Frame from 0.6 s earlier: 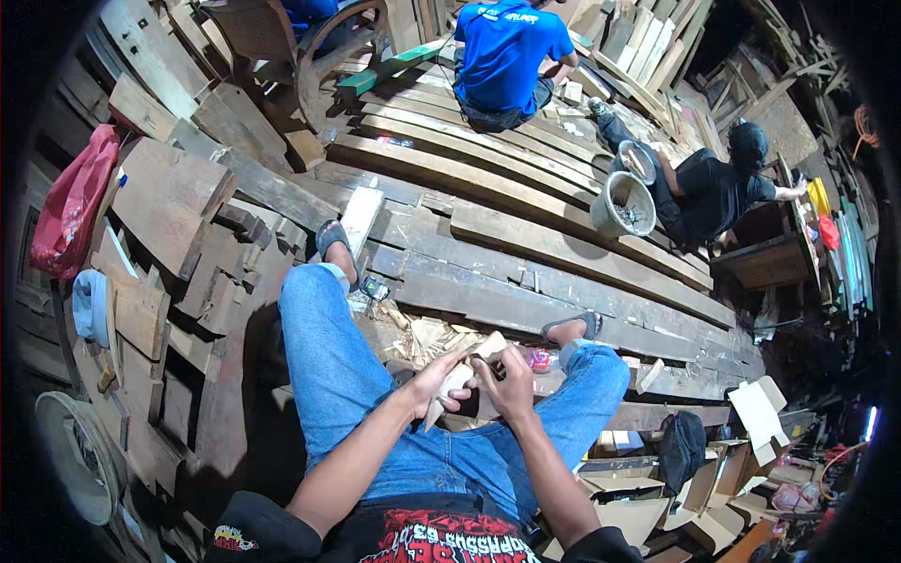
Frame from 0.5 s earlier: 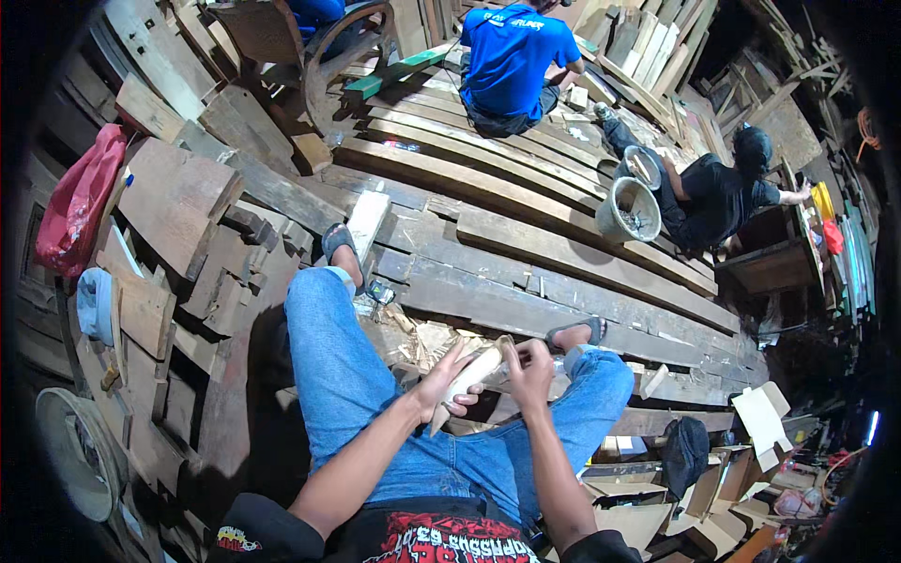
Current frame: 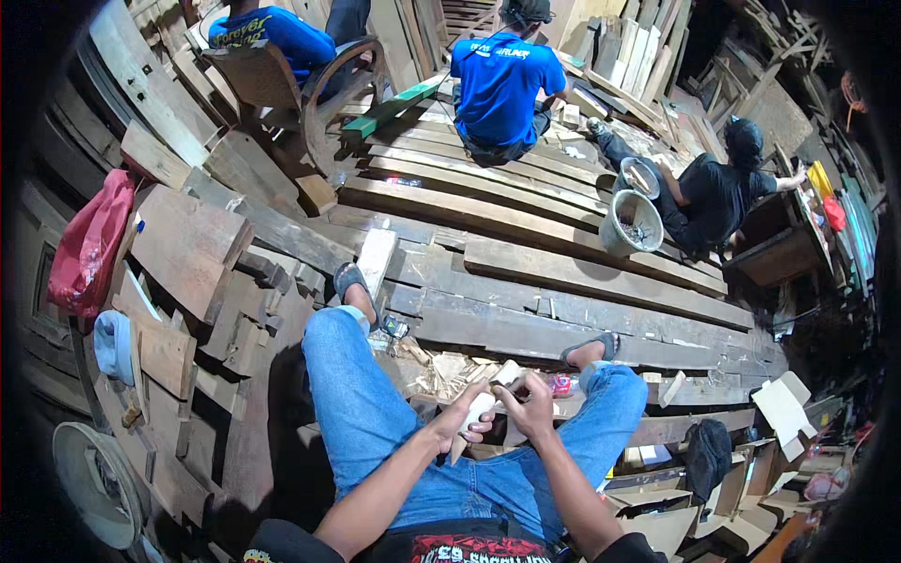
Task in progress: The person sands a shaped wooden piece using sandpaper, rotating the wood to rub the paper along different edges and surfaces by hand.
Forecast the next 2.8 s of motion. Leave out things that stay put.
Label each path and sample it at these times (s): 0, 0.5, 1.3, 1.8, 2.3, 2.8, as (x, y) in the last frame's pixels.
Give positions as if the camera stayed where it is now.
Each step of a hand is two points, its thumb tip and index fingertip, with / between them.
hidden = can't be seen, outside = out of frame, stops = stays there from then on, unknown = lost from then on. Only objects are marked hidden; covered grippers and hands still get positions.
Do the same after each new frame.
small piece of sandpaper: (504, 387) (508, 366) (490, 375) (500, 370) stops
left hand: (485, 382)/(497, 402) (484, 380)/(489, 408) (477, 383)/(488, 393) (487, 395)/(486, 382) (485, 391)/(485, 386) (480, 390)/(481, 379)
right hand: (500, 390)/(517, 393) (507, 369)/(519, 377) (492, 375)/(507, 386) (499, 372)/(513, 383) stops

